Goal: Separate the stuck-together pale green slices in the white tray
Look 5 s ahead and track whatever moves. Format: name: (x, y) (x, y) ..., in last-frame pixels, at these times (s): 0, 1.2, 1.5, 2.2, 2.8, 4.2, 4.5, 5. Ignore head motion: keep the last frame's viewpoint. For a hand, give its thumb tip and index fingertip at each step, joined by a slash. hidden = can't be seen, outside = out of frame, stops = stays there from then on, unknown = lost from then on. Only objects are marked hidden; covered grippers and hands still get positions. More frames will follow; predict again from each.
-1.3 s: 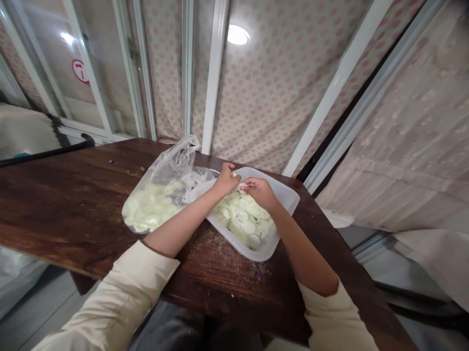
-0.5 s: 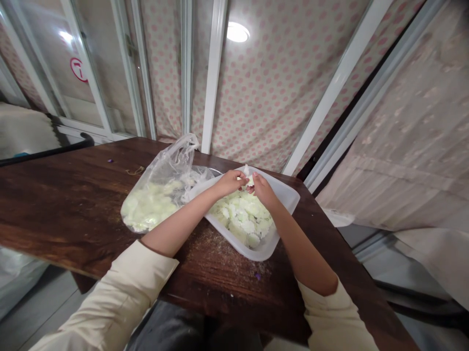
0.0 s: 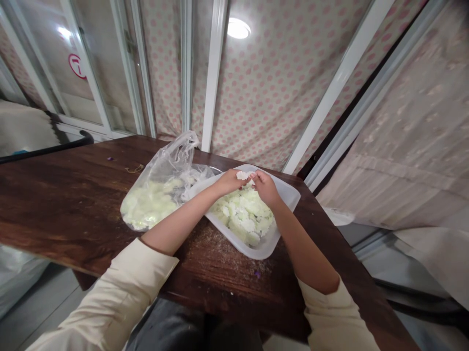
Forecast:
left hand: (251, 179)/(246, 183) (239, 194)/(232, 183) (233, 194)/(231, 191) (230, 219)/(221, 214) (221, 226)/(219, 220) (250, 187)/(245, 188) (239, 185)/(237, 186) (238, 187)/(236, 187)
right hand: (251, 173)/(253, 182) (239, 213)/(246, 214) (242, 203)/(244, 205) (254, 182)/(250, 176) (248, 179)/(253, 176) (248, 179)/(251, 189) (254, 181)/(259, 185) (244, 233)/(240, 229)

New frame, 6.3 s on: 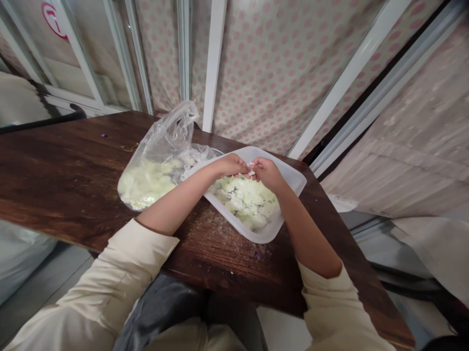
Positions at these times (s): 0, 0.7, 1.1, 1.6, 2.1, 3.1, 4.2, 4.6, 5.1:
clump of pale green slices: hidden hidden hidden hidden (255, 181) (257, 166) (270, 159) (275, 157) hidden
left hand: (250, 173)/(250, 177) (249, 173)/(246, 176) (244, 176)/(235, 180) (243, 176)/(234, 180) (248, 179)/(238, 183) (254, 168)/(252, 167) (253, 163)/(250, 166) (248, 156)/(244, 162) (249, 155)/(242, 163)
right hand: (250, 165)/(251, 170) (253, 161)/(259, 160) (255, 179)/(258, 190) (266, 211)/(257, 199) (253, 188)/(256, 192) (258, 158)/(254, 160) unknown

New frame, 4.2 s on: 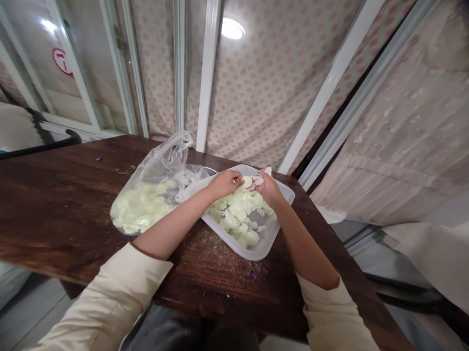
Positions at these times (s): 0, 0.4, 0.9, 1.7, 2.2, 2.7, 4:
left hand: (244, 181)/(242, 183) (239, 174)/(236, 180) (240, 173)/(234, 181) (246, 181)/(234, 173) (245, 185)/(235, 178) (237, 190)/(236, 185) (240, 189)/(237, 186)

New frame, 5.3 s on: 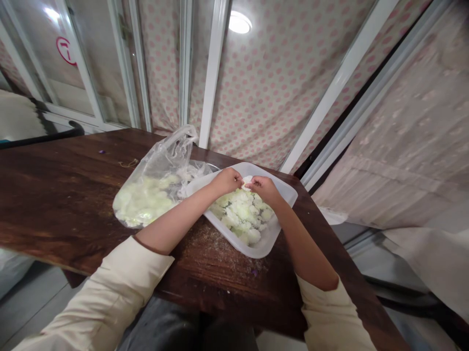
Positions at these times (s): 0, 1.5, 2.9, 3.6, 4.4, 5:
left hand: (242, 183)/(242, 187) (247, 181)/(246, 181) (238, 183)/(237, 185) (245, 185)/(232, 189) (252, 180)/(240, 187) (247, 181)/(243, 184)
right hand: (247, 185)/(253, 190) (247, 181)/(260, 189) (250, 177)/(254, 188) (256, 210)/(246, 208) (250, 184)/(253, 192) (256, 179)/(259, 187)

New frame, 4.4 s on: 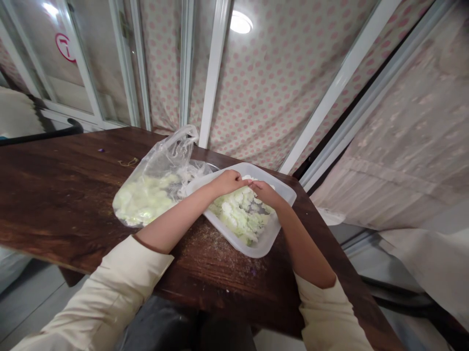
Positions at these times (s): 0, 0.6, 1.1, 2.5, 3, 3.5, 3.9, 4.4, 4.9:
left hand: (252, 181)/(239, 188) (247, 181)/(242, 184) (239, 157)/(248, 174) (255, 175)/(245, 181) (254, 173)/(247, 181) (254, 174)/(243, 182) (253, 170)/(247, 180) stops
right hand: (250, 185)/(252, 192) (256, 180)/(259, 187) (244, 175)/(245, 184) (253, 171)/(253, 179) (260, 169)/(261, 181) (254, 172)/(248, 179) (255, 171)/(249, 176) (255, 170)/(246, 191) (253, 172)/(245, 176)

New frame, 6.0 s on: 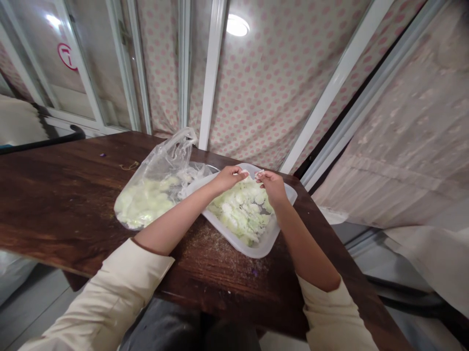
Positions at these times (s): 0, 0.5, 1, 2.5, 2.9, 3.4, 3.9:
stack of pale green slices: (242, 174) (246, 176) (250, 178) (243, 181) (243, 183) (248, 180) (247, 179)

